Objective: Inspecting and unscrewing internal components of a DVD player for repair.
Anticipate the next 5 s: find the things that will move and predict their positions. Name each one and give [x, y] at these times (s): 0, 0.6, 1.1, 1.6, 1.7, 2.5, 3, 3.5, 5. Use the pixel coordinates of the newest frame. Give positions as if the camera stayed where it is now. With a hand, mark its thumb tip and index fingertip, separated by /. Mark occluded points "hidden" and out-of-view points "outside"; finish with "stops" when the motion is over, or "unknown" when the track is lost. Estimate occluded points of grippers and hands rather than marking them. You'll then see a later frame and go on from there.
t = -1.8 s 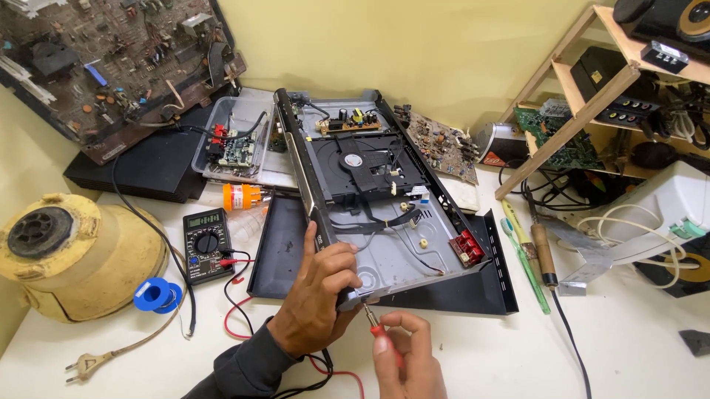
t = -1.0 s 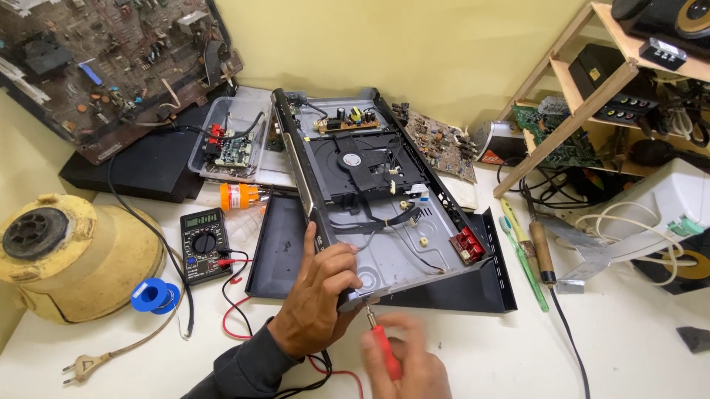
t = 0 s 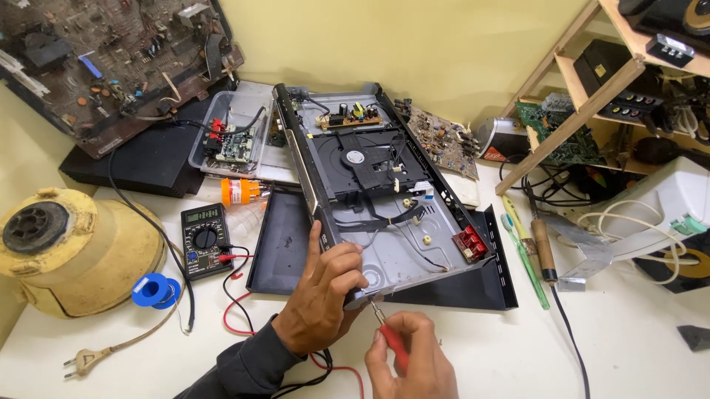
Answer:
open DVD player chassis: [377, 193] [376, 194] [376, 194] [376, 194] [375, 193] [378, 195] [382, 197] [383, 199] [417, 252]
red-handled screwdriver: [389, 336] [384, 324] [387, 335] [389, 335] [390, 335] [391, 331] [419, 350] [439, 308] hidden
left hand: [367, 289]/[364, 284] [369, 293]/[362, 283] [363, 288]/[361, 284] [363, 289]/[362, 284] [360, 287]/[362, 284] [366, 290]/[365, 286] [370, 290]/[377, 289] [379, 292]/[378, 292] [209, 189]/[281, 173]
right hand: [375, 340]/[390, 325] [390, 326]/[391, 315] [374, 332]/[389, 319] [381, 329]/[383, 322] [376, 330]/[384, 322] [382, 324]/[374, 326] [411, 351]/[399, 338] [454, 267]/[436, 260] [543, 338]/[572, 324]

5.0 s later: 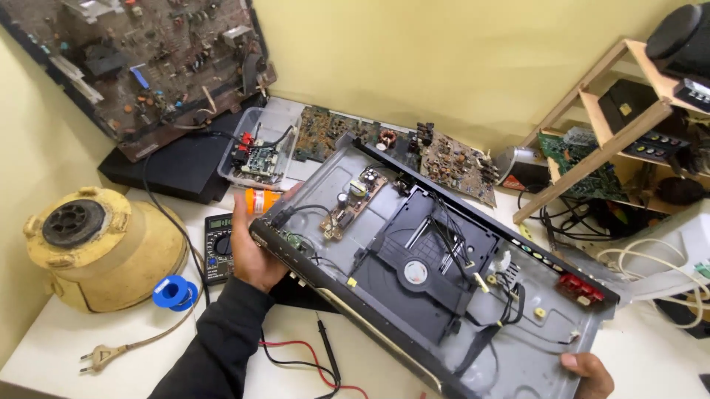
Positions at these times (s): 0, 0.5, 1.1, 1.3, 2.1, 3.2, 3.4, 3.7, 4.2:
open DVD player chassis: [433, 272] [435, 253] [425, 254] stops
left hand: [236, 193]/[304, 183] [273, 219]/[301, 194] [296, 222]/[303, 213] [299, 222]/[316, 217] [309, 226]/[297, 208] [305, 325]/[311, 218] [296, 324]/[301, 220] [296, 318]/[302, 219] [297, 317]/[302, 225]
right hand: [558, 371]/[589, 359] [566, 276]/[562, 276] [528, 253]/[525, 249] [527, 253]/[525, 249] [544, 244]/[538, 255] [580, 263]/[559, 268] [557, 261]/[556, 268] [551, 265]/[550, 265] [546, 266]/[545, 266]

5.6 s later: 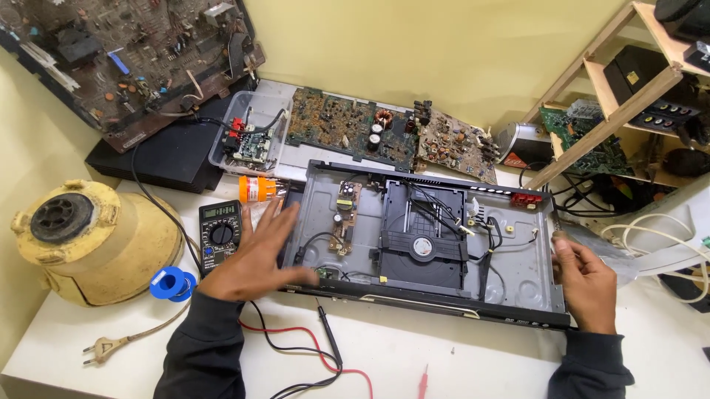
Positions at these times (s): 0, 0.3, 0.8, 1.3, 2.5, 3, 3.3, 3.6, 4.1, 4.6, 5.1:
red-handled screwdriver: hidden [573, 268] [557, 273] [555, 271] hidden hidden hidden hidden hidden hidden hidden
left hand: [318, 276]/[298, 203] [309, 240]/[310, 217] [327, 244]/[339, 223] [331, 245]/[341, 238] [337, 236]/[337, 238] [338, 236]/[337, 237] [337, 235]/[337, 238] [338, 236]/[337, 240] [339, 237]/[340, 235] [340, 242]/[339, 238] [334, 240]/[339, 235]
right hand: [559, 243]/[555, 242] [562, 259]/[560, 240] [577, 286]/[548, 250] [548, 276]/[546, 250] [545, 271]/[547, 249] [544, 270]/[547, 251] [545, 271]/[547, 250] [543, 269]/[547, 251] [544, 267]/[549, 248] [553, 239]/[554, 230] [357, 253]/[347, 250]

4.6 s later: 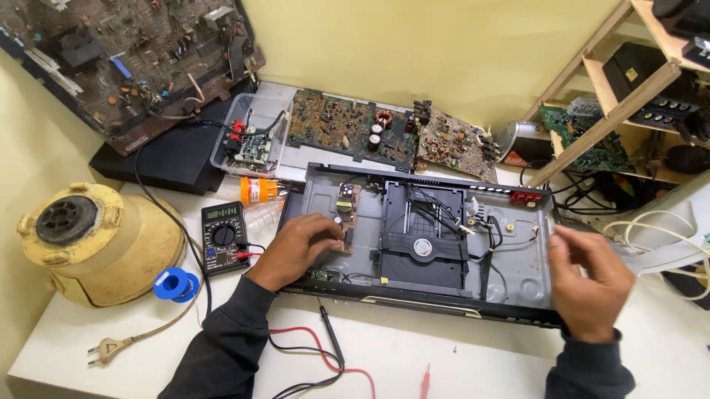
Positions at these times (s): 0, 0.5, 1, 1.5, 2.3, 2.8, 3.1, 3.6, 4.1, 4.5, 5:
left hand: [341, 244]/[340, 240] [335, 242]/[340, 237] [332, 243]/[339, 233] [332, 254]/[341, 234] [330, 252]/[341, 233] [330, 252]/[341, 234] [330, 252]/[341, 234] [330, 251]/[341, 234] [331, 253]/[341, 235] [325, 243]/[340, 233] [313, 238]/[338, 232]
right hand: [554, 239]/[555, 230] [358, 255]/[348, 252] [342, 246]/[335, 243] [343, 247]/[337, 244] [343, 246]/[336, 245] [342, 246]/[338, 247] [344, 246]/[338, 247] [345, 242]/[342, 250] [344, 246]/[344, 252] [345, 249]/[348, 256] [342, 253]/[345, 256]

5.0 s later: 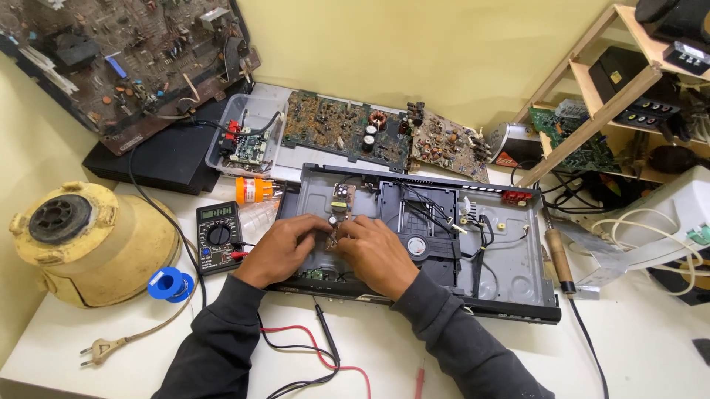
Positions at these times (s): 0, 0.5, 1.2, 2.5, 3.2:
open DVD player chassis: [417, 242] [417, 242] [416, 241] [428, 218] [410, 214]
left hand: [309, 237]/[333, 230] [298, 216]/[295, 202] [301, 224]/[298, 198] [263, 208]/[242, 167] [245, 200]/[221, 170]
right hand: [337, 251]/[340, 255] [423, 230]/[418, 217] [536, 250]/[538, 242] [571, 252]/[559, 260] [559, 254]/[539, 248]

